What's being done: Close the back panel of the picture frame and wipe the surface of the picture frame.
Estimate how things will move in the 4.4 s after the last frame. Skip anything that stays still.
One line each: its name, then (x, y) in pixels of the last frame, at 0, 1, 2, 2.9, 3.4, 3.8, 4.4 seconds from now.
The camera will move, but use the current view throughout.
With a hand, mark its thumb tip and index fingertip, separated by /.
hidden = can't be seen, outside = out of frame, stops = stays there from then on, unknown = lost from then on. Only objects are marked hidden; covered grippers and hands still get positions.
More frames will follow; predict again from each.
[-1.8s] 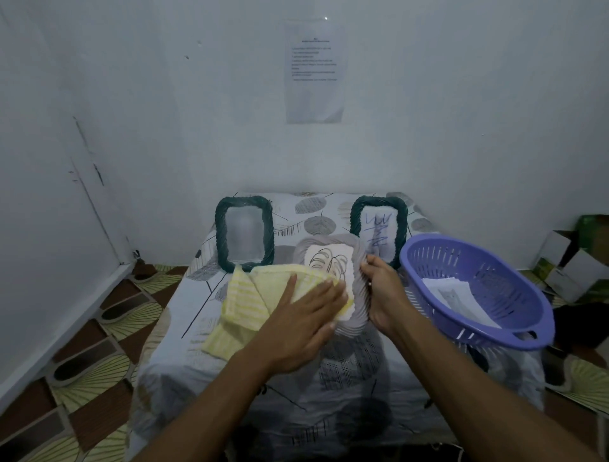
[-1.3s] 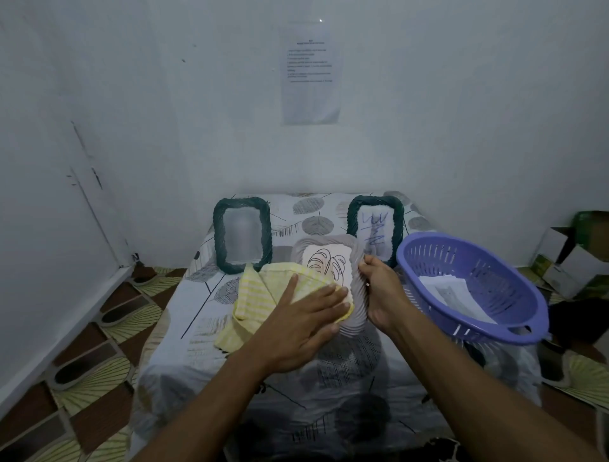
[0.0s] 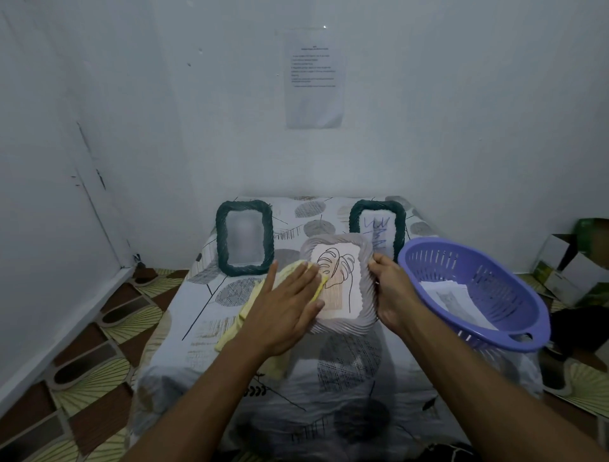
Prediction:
yellow checked cloth: (262, 310) (275, 306) (246, 314) (214, 303) stops
grey picture frame with leaf drawing: (337, 284) (339, 284) (334, 292) (321, 271) (322, 244) (317, 235) (314, 234)
left hand: (320, 298)/(321, 271) (346, 320)/(346, 285) (272, 324)/(269, 299) (292, 262)/(303, 263) (295, 233)/(308, 233) (294, 223)/(305, 231) (292, 223)/(304, 232)
right hand: (370, 264)/(356, 258) (370, 266)/(357, 260) (364, 276)/(353, 271) (355, 257)/(343, 250) (354, 282)/(346, 270) (347, 297)/(342, 288) (343, 296)/(340, 288)

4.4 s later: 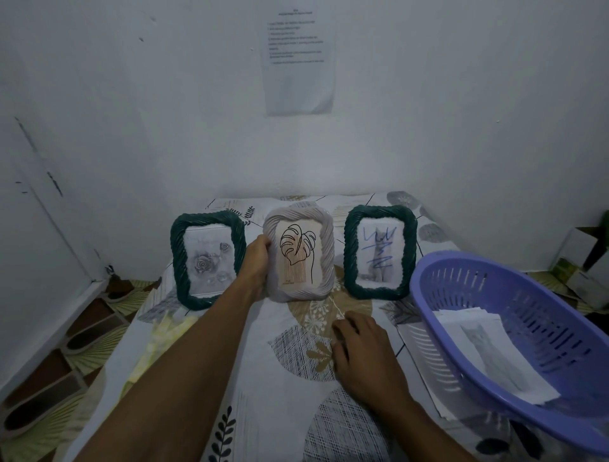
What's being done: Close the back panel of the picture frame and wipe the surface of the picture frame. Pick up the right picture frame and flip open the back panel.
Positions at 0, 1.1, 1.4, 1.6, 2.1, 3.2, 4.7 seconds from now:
grey picture frame with leaf drawing: (299, 252) (289, 265) (291, 258) (297, 254) (302, 255) (288, 273) (288, 273)
green picture frame: (380, 252) (380, 252) (380, 252) (380, 252) (380, 252) (380, 252) (314, 340)
left hand: (270, 239)/(287, 248) (276, 282)/(270, 270) (273, 264)/(285, 255) (277, 261)/(287, 255) (284, 261)/(275, 246) (285, 343)/(278, 310) (302, 333)/(299, 346)
right hand: (339, 338)/(334, 324) (337, 342)/(333, 328) (337, 341)/(334, 325) (337, 341)/(334, 324) (338, 340)/(334, 324) (406, 217)/(414, 195) (316, 282)/(322, 297)

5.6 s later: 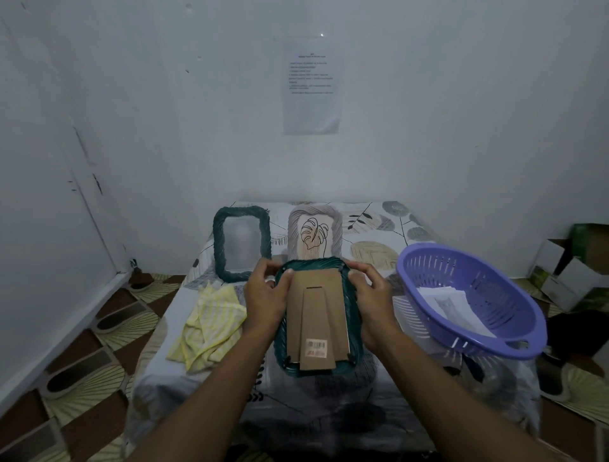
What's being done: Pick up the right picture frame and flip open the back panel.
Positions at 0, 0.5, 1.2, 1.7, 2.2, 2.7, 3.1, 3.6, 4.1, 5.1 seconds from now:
green picture frame: (318, 316) (322, 325) (327, 313) (321, 288) (320, 283) (324, 287) (335, 301) (339, 324) (346, 324) (349, 325)
brown cardboard back panel: (317, 317) (322, 325) (327, 312) (321, 288) (321, 284) (324, 287) (335, 301) (339, 322) (349, 321) (351, 318)
left hand: (289, 269)/(285, 269) (288, 275)/(292, 278) (290, 290)/(293, 276) (295, 290)/(290, 266) (299, 313)/(285, 267) (298, 315)/(289, 269) (296, 300)/(306, 280) (316, 315)/(312, 302) (344, 317)/(339, 311) (330, 305)/(333, 296)
right hand: (348, 274)/(343, 266) (346, 278)/(349, 279) (361, 273)/(358, 271) (348, 300)/(356, 275) (343, 318)/(357, 272) (354, 317)/(359, 274) (375, 308)/(366, 285) (378, 316)/(369, 306) (381, 311)/(375, 305) (383, 311)/(375, 304)

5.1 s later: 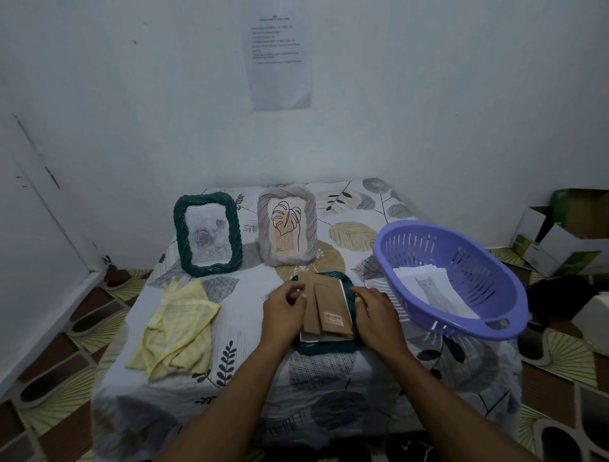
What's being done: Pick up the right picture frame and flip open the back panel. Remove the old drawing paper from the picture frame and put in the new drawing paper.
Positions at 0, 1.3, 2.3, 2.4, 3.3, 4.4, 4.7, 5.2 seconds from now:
brown cardboard back panel: (325, 307) (248, 318) (235, 318) stops
drawing paper with blue scribbles: hidden (318, 311) (318, 307) (320, 308) (384, 296) (402, 325) stops
drawing paper with grey cat sketch: (435, 291) (435, 291) (435, 291) (435, 291) hidden (429, 293) (416, 283) (420, 286)
left hand: (303, 295)/(307, 285) (252, 317)/(249, 295) (301, 311)/(295, 301) (295, 307)/(294, 300) (358, 293)/(362, 287) (397, 270)/(383, 251) stops
right hand: (359, 297)/(352, 289) (344, 305)/(344, 292) (344, 305)/(345, 291) (349, 302)/(347, 288) (407, 261)/(406, 256) (413, 279)/(422, 271) (410, 294)/(425, 290) (415, 271)/(432, 282)

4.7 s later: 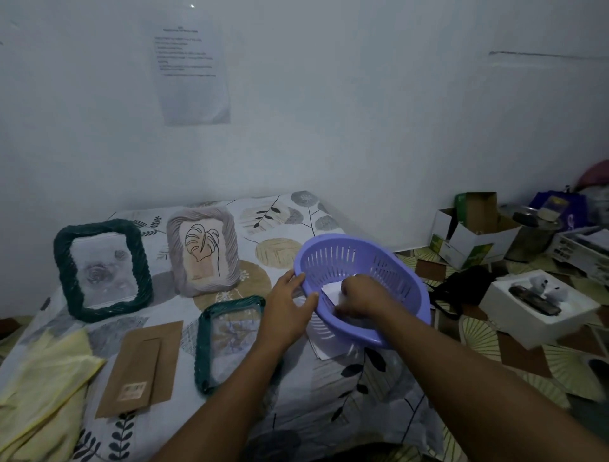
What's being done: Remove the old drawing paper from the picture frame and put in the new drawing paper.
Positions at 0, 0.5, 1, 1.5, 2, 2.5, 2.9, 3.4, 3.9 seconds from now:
drawing paper with grey cat sketch: (338, 297) (341, 300) (336, 271) (248, 300) (240, 339) stops
left hand: (316, 290)/(303, 270) (316, 289)/(303, 269) (300, 274)/(290, 260) (216, 296)/(205, 276) (216, 340)/(213, 326) (216, 349)/(214, 329) (219, 351)/(214, 329) (217, 341)/(211, 324) (154, 358)/(136, 361)
right hand: (334, 309)/(348, 303) (337, 284)/(352, 294) (339, 247)/(342, 259) (265, 275)/(262, 278) (256, 328)/(260, 313) (255, 339)/(259, 326) (256, 339)/(259, 325) stops

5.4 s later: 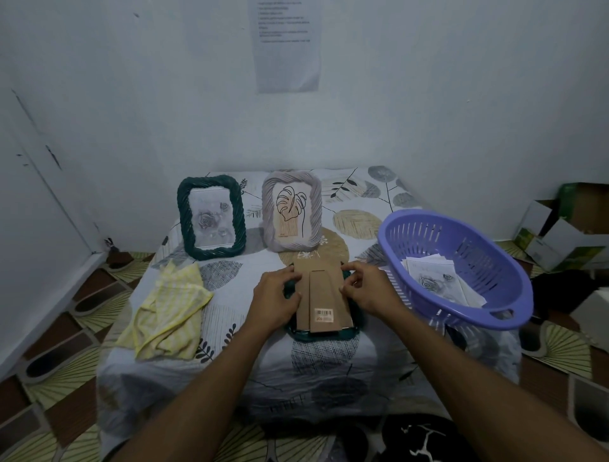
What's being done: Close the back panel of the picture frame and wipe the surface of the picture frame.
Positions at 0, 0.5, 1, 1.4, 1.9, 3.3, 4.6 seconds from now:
green picture frame: (321, 303) (321, 302) (322, 302) (322, 302) (321, 301) (317, 292) (317, 287)
left hand: (300, 294)/(300, 272) (302, 297)/(301, 281) (302, 297)/(302, 283) (302, 297)/(302, 282) (302, 295)/(299, 277) (302, 320)/(288, 316) (330, 267)/(317, 264)
right hand: (343, 286)/(341, 266) (341, 291)/(340, 282) (340, 290)/(340, 286) (341, 288)/(341, 286) (344, 287)/(342, 275) (343, 321)/(343, 310) (363, 277)/(349, 266)

